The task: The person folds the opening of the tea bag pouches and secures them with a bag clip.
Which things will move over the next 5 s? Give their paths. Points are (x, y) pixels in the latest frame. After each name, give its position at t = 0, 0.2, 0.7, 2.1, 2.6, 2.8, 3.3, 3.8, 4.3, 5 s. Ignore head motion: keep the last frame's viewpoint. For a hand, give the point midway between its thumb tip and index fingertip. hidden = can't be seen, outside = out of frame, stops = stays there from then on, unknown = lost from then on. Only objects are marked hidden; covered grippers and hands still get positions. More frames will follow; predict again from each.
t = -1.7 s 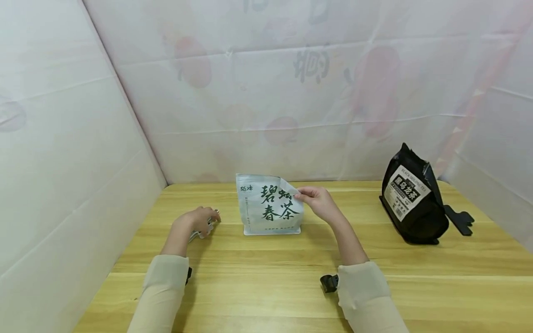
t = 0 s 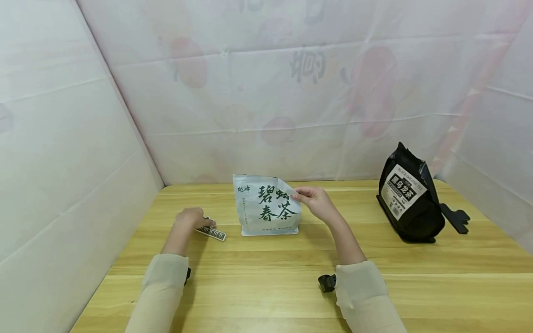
white and gold bag clip: (207, 229) (206, 229) (207, 230) (209, 217) (210, 208) (210, 204) (210, 187) (211, 169) (223, 164) (253, 161)
left hand: (214, 226) (215, 221) (215, 226) (218, 212) (219, 203) (218, 199) (215, 182) (214, 167) (227, 160) (257, 154)

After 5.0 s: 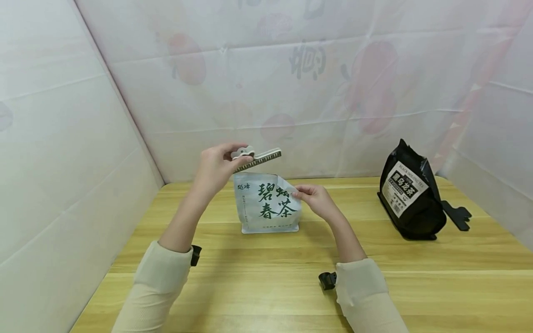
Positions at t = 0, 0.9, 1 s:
white and gold bag clip: (252, 159) (268, 169) (270, 170)
left hand: (257, 152) (279, 161) (281, 163)

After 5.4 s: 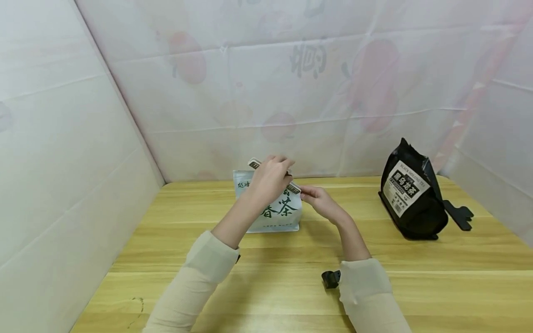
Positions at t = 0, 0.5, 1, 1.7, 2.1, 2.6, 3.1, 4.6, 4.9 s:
white tea pouch with green characters: (271, 205) (270, 203) (270, 203) (268, 202) (268, 202) (269, 202) (269, 203) (257, 202) (255, 202)
white and gold bag clip: (283, 179) (280, 177) (277, 176) (276, 176) (276, 176) (276, 176) (276, 176) (263, 176) (260, 176)
left hand: (301, 170) (287, 169) (261, 167) (247, 185) (259, 202) (259, 207) (259, 208) (247, 208) (245, 207)

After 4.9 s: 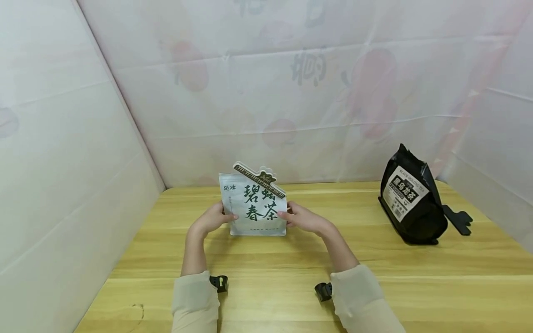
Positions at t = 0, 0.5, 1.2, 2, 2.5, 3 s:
white tea pouch with green characters: (255, 205) (252, 203) (250, 199) (247, 197) stops
white and gold bag clip: (261, 179) (258, 177) (256, 172) stops
left hand: (245, 211) (243, 210) (239, 207) (236, 203) (234, 198) (233, 206)
right hand: (287, 210) (282, 207) (277, 204) (276, 201) (288, 202) (334, 188)

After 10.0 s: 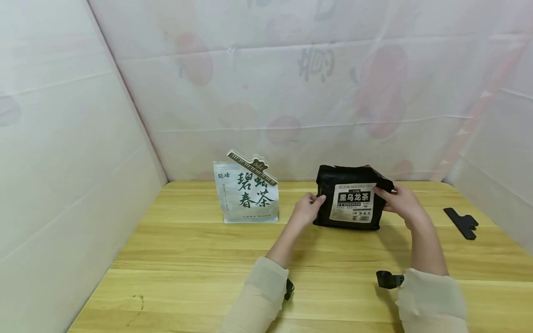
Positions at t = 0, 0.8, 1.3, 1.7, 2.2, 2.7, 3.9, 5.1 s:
black oolong tea pouch: (352, 197) (339, 194) (337, 194) (334, 194) (330, 195) stops
left hand: (331, 201) (320, 201) (318, 201) (314, 201) (312, 201) (309, 201) (307, 196) (340, 185)
right hand: (387, 185) (372, 182) (369, 183) (366, 184) (362, 185) (360, 184) (379, 178) (363, 176)

